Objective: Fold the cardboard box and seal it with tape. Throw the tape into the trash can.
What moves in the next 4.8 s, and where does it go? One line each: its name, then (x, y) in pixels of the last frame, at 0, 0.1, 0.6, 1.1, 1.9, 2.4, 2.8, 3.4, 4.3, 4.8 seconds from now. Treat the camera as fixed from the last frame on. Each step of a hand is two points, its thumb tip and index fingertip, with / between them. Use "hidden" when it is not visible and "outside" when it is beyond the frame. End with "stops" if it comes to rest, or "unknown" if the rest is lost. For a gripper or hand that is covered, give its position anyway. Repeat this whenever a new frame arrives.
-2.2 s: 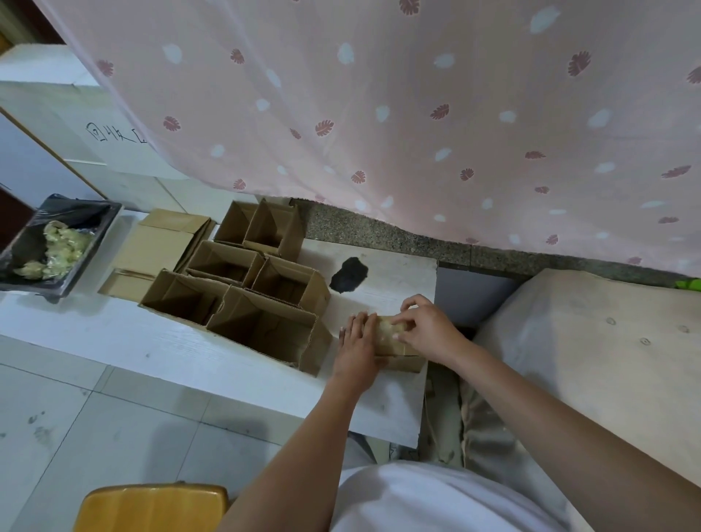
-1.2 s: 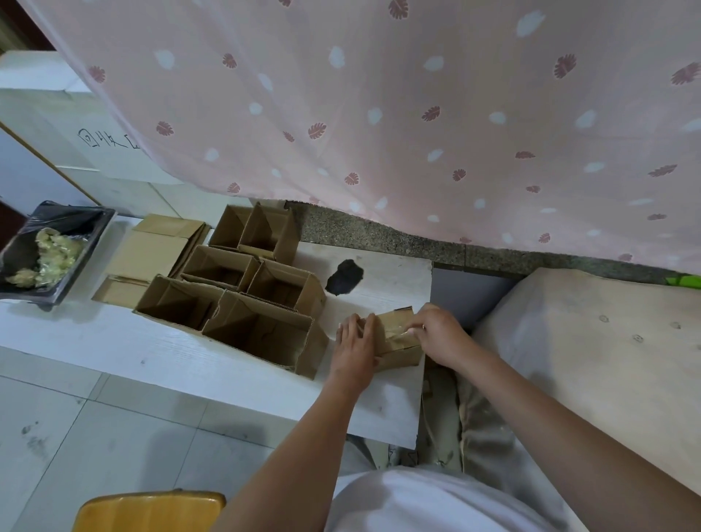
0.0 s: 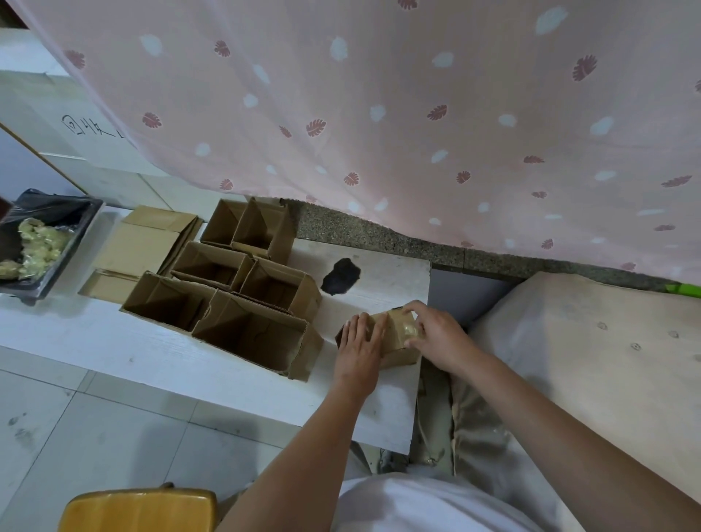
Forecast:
crumpled wad of clear tape: (411, 327) (414, 326) (361, 303) (302, 278) (150, 263) (102, 251) (65, 237) (21, 248) hidden hidden
left hand: (376, 354)/(380, 310) (377, 356)/(379, 311) (377, 323)/(363, 293) (260, 282)/(249, 263) (122, 282)/(123, 272) (75, 276)/(76, 271) (28, 261)/(35, 257) outside outside (52, 221)/(61, 216)
right hand: (403, 343)/(403, 322) (407, 338)/(410, 321) (405, 315)/(409, 294) (292, 281)/(293, 249) (148, 267)/(144, 241) (98, 251)/(99, 242) (58, 242)/(66, 232) (23, 249)/(29, 242) (4, 229)/(27, 224) (63, 227)/(97, 209)

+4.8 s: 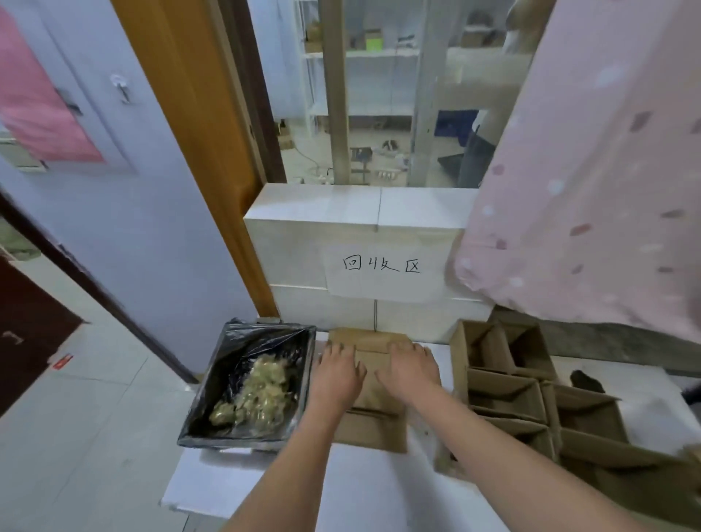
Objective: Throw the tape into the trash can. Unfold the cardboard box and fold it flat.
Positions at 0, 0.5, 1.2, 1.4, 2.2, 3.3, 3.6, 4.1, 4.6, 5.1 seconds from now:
left hand: (360, 362)/(350, 354) (515, 382)/(497, 366) (683, 429)/(662, 406) outside/(692, 409) outside outside outside outside outside/(687, 412) outside
right hand: (376, 368)/(392, 344) (537, 385)/(542, 363) outside outside outside outside outside outside outside outside

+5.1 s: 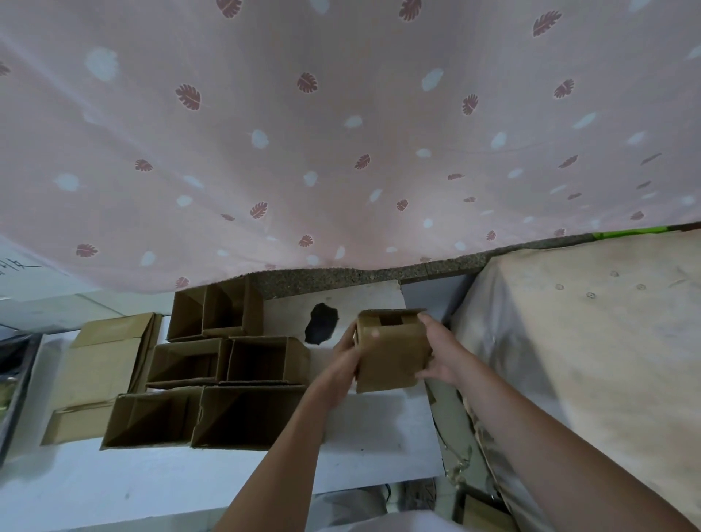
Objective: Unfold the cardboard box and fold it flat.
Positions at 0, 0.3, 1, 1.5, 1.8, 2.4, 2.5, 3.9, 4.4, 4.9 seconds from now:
small brown cardboard box: (391, 350) (389, 349) (391, 345) (398, 350) (397, 329) (390, 360) (390, 367) (391, 375) (387, 356) (247, 387)
left hand: (381, 331)/(377, 320) (373, 356)/(377, 336) (365, 349)/(364, 332) (382, 362)/(369, 335) (364, 342)/(356, 338) (376, 373)/(360, 359) (371, 373)/(357, 355) (376, 400)/(356, 385) (381, 380)/(335, 355) (259, 415)/(187, 403)
right hand: (412, 313)/(405, 329) (415, 350)/(416, 339) (417, 339)/(406, 317) (426, 347)/(426, 337) (431, 336)/(432, 336) (410, 369)/(420, 364) (412, 379)/(422, 370) (412, 385)/(421, 377) (409, 367)/(427, 349) (282, 398)/(317, 343)

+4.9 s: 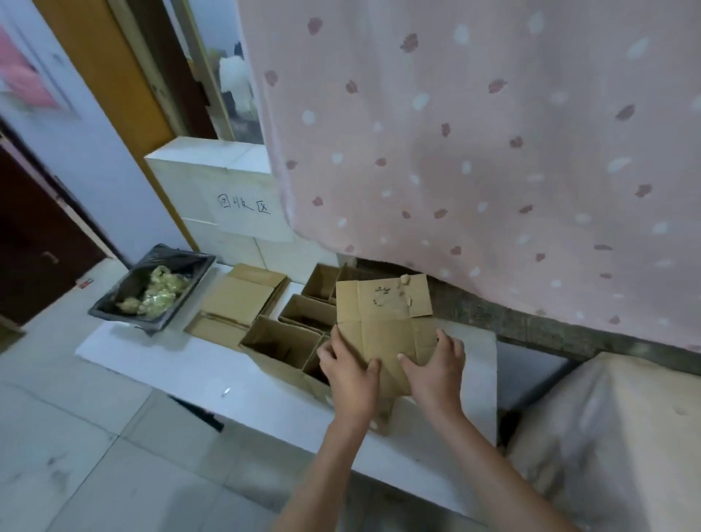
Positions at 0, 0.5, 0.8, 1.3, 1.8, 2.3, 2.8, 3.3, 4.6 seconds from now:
small brown cardboard box: (386, 329) (296, 339) (291, 312) (256, 283) (221, 265) (216, 276) (238, 286) stops
left hand: (377, 359)/(333, 326) (291, 367)/(245, 346) (282, 336)/(239, 315) (250, 304)/(209, 283) (210, 282)/(186, 263) (203, 289)/(190, 269) (225, 295)/(217, 275) (233, 293)/(233, 276) (219, 280)/(227, 269)
right hand: (399, 354)/(438, 328) (307, 366)/(340, 333) (301, 335)/(329, 313) (270, 296)/(296, 281) (231, 277)/(258, 264) (222, 286)/(246, 278) (240, 301)/(262, 301) (247, 298)/(267, 290) (228, 277)/(252, 271)

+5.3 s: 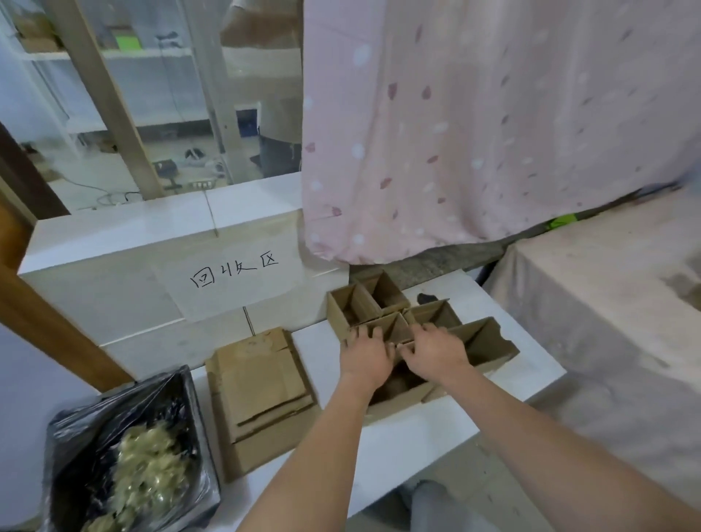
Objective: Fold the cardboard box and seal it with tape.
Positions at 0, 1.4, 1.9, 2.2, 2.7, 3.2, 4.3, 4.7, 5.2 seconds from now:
long cardboard box with notch and label: (476, 349) (467, 348) (513, 305) (506, 293) (505, 296) (509, 302) stops
left hand: (389, 342)/(378, 331) (489, 325)/(489, 314) (499, 268)/(495, 270) (500, 273)/(478, 278) (518, 291)/(472, 285) (524, 312)/(486, 277) (528, 298)/(495, 281) stops
right hand: (398, 341)/(410, 332) (514, 330)/(515, 338) (523, 279)/(516, 282) (520, 292)/(508, 281) (536, 307)/(522, 303) (515, 287)/(501, 274) (507, 287)/(510, 286) (508, 287)/(510, 285) (513, 283)/(517, 285)

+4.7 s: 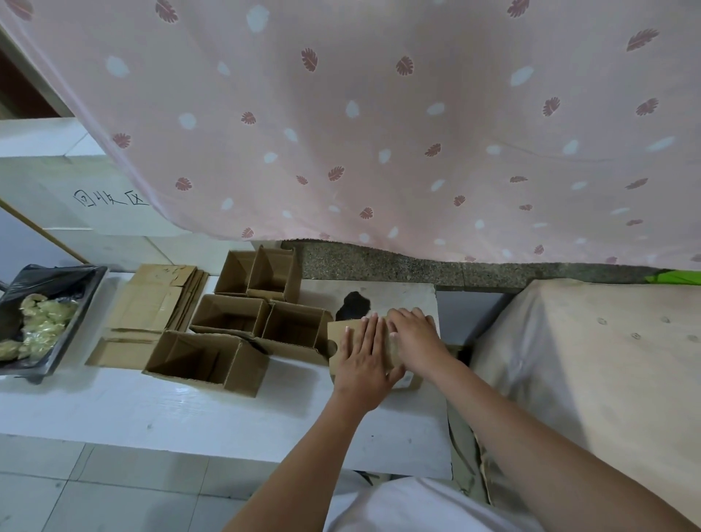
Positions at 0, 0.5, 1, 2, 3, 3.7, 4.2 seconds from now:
strip of clear tape: hidden hidden (402, 331) (436, 329) (437, 343) (437, 345) (430, 346)
left hand: (404, 359)/(378, 317) (412, 355)/(377, 314) (412, 353)/(392, 313) (414, 352)/(397, 313) (433, 359)/(414, 311) (430, 366)/(414, 315) (409, 381)/(409, 318)
right hand: (394, 331)/(389, 329) (400, 329)/(399, 334) (390, 331)/(413, 329) (437, 321)/(443, 328) (447, 341)/(434, 345) (440, 347)/(434, 340) (435, 347)/(429, 347)

